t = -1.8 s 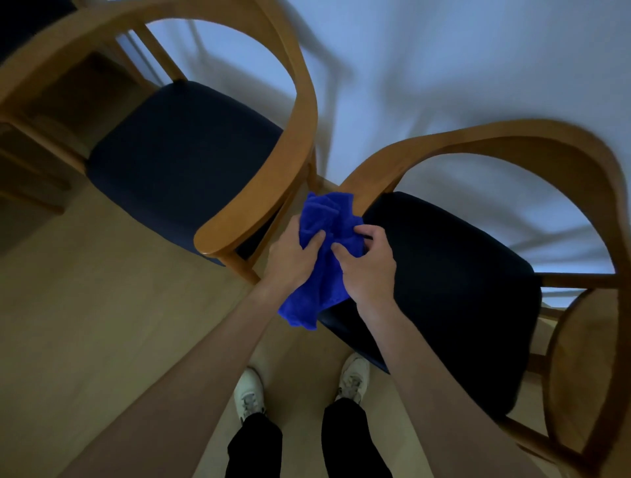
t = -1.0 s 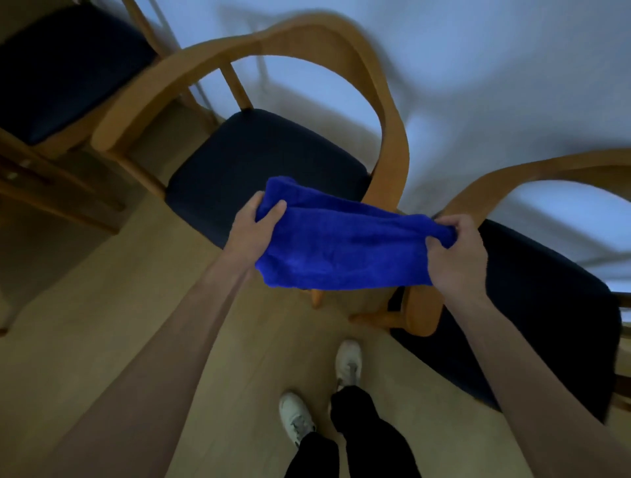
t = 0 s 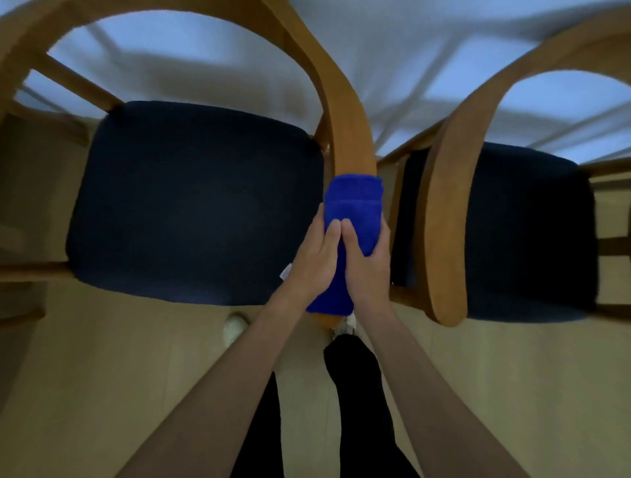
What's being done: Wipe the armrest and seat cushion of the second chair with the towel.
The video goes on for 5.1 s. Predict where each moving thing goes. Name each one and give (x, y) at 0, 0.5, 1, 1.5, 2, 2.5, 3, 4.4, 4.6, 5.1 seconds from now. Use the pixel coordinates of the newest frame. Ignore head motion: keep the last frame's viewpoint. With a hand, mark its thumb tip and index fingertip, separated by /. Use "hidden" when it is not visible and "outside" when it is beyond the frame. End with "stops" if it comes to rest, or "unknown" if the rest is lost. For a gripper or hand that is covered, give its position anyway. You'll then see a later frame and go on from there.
blue towel: (347, 237) (341, 268) (334, 260) (344, 175) (329, 290) (340, 177) (340, 198) (325, 330) (348, 272) (312, 360)
wooden armchair with dark seat cushion: (197, 192) (197, 192) (197, 192) (197, 192) (199, 216) (200, 218) (196, 220) (213, 223) stops
left hand: (338, 215)/(350, 196) (305, 280)/(312, 256) (272, 253)/(264, 216) (267, 258)/(260, 221) (286, 257)/(278, 223) (330, 300)/(320, 275) (334, 330)/(328, 302) (339, 223)/(349, 201) (340, 218)/(350, 202) (332, 228)/(346, 200)
right hand: (345, 219)/(369, 206) (326, 257)/(382, 243) (300, 277)/(353, 233) (320, 182)/(369, 133) (298, 300)/(360, 258) (329, 177)/(365, 128) (326, 194)/(372, 145) (287, 344)/(351, 317) (321, 270)/(379, 241) (277, 387)/(334, 346)

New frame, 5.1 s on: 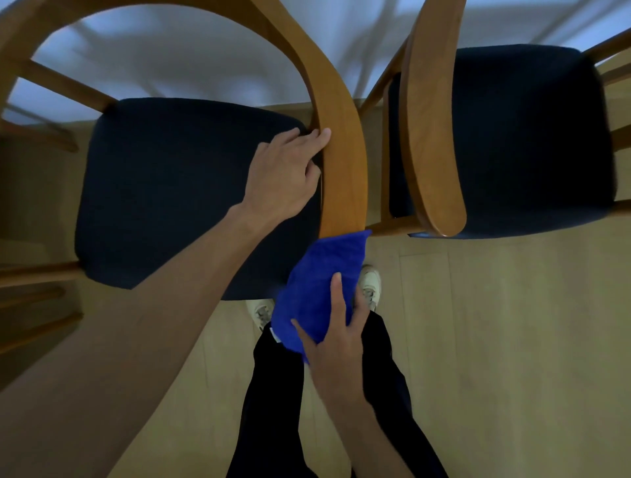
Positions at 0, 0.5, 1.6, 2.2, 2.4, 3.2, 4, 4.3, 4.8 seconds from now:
blue towel: (317, 291) (319, 278) (322, 293) (331, 236) (328, 185) (310, 128) (263, 62) (318, 157) (290, 102)
wooden armchair with dark seat cushion: (199, 187) (198, 184) (192, 216) (193, 216) (195, 217) (205, 218) (201, 211) (207, 208) (211, 207)
left hand: (312, 158)/(322, 128) (318, 154)/(323, 125) (291, 144)/(307, 99) (292, 127)/(308, 99) (295, 118)/(310, 106) (248, 45)/(247, 2) (236, 47)/(244, 8) (247, 48)/(245, 4) (247, 45)/(245, 6)
right hand: (290, 321)/(336, 273) (286, 308)/(340, 267) (307, 282)/(357, 240) (317, 225)/(369, 179) (309, 151)/(332, 114) (282, 107)/(299, 61) (248, 71)/(261, 27) (313, 149)/(335, 129) (297, 121)/(316, 88)

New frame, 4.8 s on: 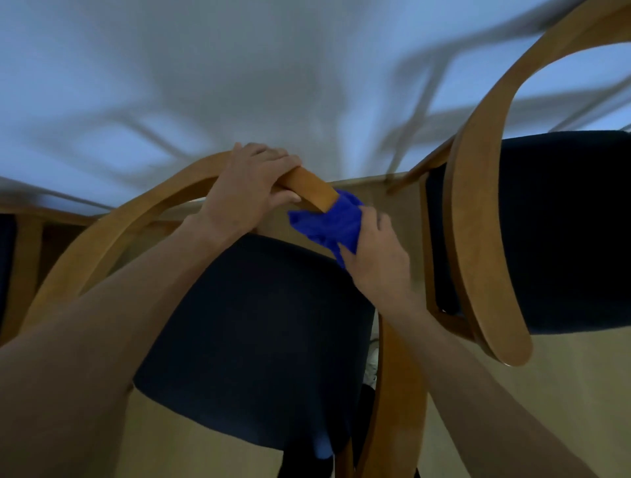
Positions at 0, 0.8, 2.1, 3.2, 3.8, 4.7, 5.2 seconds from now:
blue towel: (335, 227) (268, 199) (222, 189) (218, 195) (178, 209) (148, 218) (103, 260)
wooden armchair with dark seat cushion: (261, 325) (191, 316) (180, 311) (155, 315) (144, 320) (124, 338) (122, 347)
left hand: (298, 194)/(296, 160) (160, 202)/(166, 185) (155, 191)/(164, 195) (122, 256)/(91, 235) (117, 252)/(91, 235) (75, 319)/(48, 301) (71, 317)/(48, 303)
right hand: (342, 244)/(359, 214) (257, 197)/(262, 149) (192, 176)/(184, 166) (193, 188)/(185, 176) (171, 211)/(151, 189) (144, 239)/(113, 213) (122, 267)/(64, 250)

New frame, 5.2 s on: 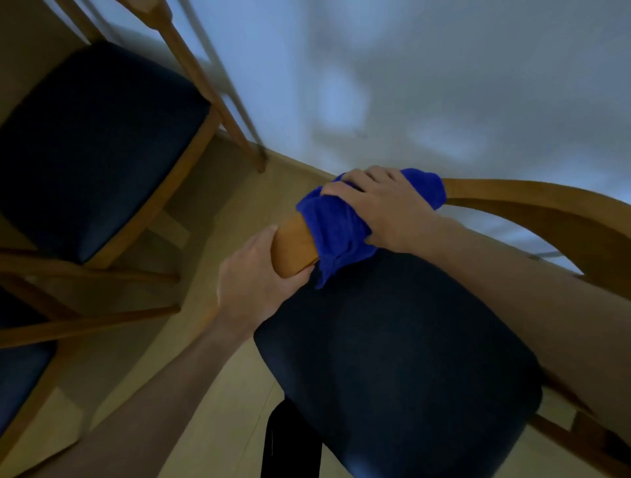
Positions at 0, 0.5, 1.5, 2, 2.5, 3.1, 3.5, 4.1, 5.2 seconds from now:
blue towel: (355, 219) (359, 215) (364, 221) (346, 218) (287, 260) (244, 304) (214, 331) (218, 321) (213, 317)
left hand: (315, 265)/(281, 231) (316, 265)/(282, 236) (315, 263)/(283, 237) (263, 313)/(215, 296) (241, 349)/(213, 324) (214, 370)/(180, 326) (242, 370)/(170, 310) (239, 343)/(170, 328) (224, 317)/(203, 300)
right hand: (363, 235)/(328, 188) (343, 239)/(327, 197) (361, 239)/(339, 185) (339, 253)/(311, 200) (320, 282)/(275, 204) (272, 311)/(234, 266) (244, 352)/(187, 283) (298, 279)/(277, 232) (297, 277)/(280, 233)

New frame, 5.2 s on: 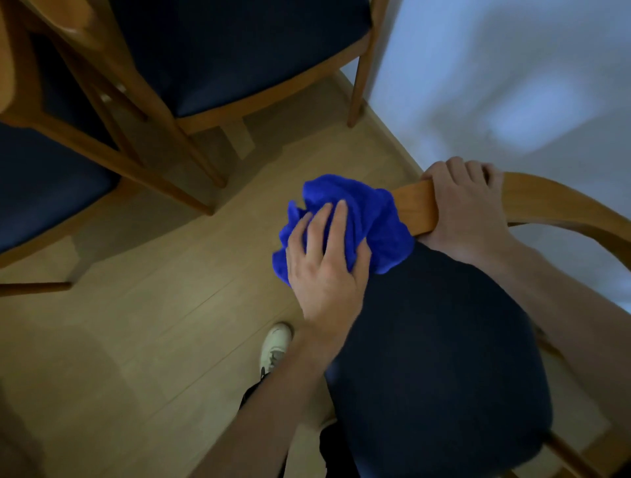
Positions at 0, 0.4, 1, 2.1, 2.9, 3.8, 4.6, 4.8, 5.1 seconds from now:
blue towel: (345, 229) (380, 237) (351, 240) (372, 223) (382, 227) (371, 229) outside outside outside
left hand: (359, 233)/(342, 208) (404, 175)/(376, 202) (318, 211)/(326, 234) (393, 212)/(373, 178) (373, 281)/(338, 198) (365, 268)/(350, 203) outside outside outside
right hand: (416, 235)/(430, 184) (409, 231)/(434, 181) (423, 236)/(429, 182) (430, 249)/(468, 141) (364, 261)/(358, 194) (382, 243)/(379, 171) outside outside outside

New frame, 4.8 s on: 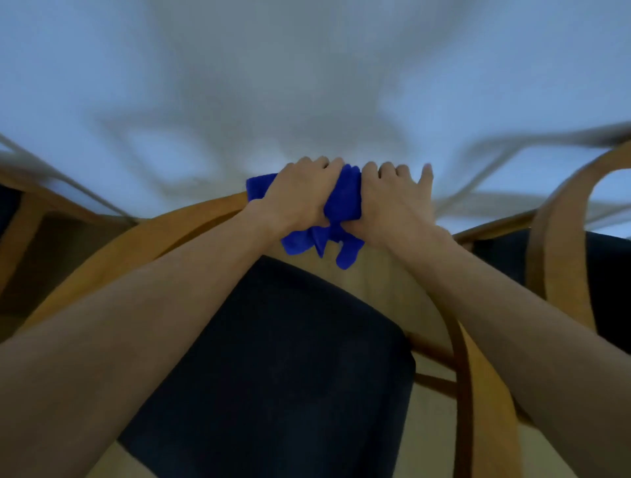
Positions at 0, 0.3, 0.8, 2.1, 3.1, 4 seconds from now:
blue towel: (317, 209) (407, 247) (472, 413) outside outside (278, 299)
left hand: (331, 221)/(331, 182) (424, 253)/(444, 242) (463, 416)/(524, 411) outside outside/(186, 465) (198, 243)/(218, 226)
right hand: (339, 217)/(369, 182) (412, 287)/(452, 279) (449, 451)/(512, 460) outside outside (386, 336)/(374, 302)

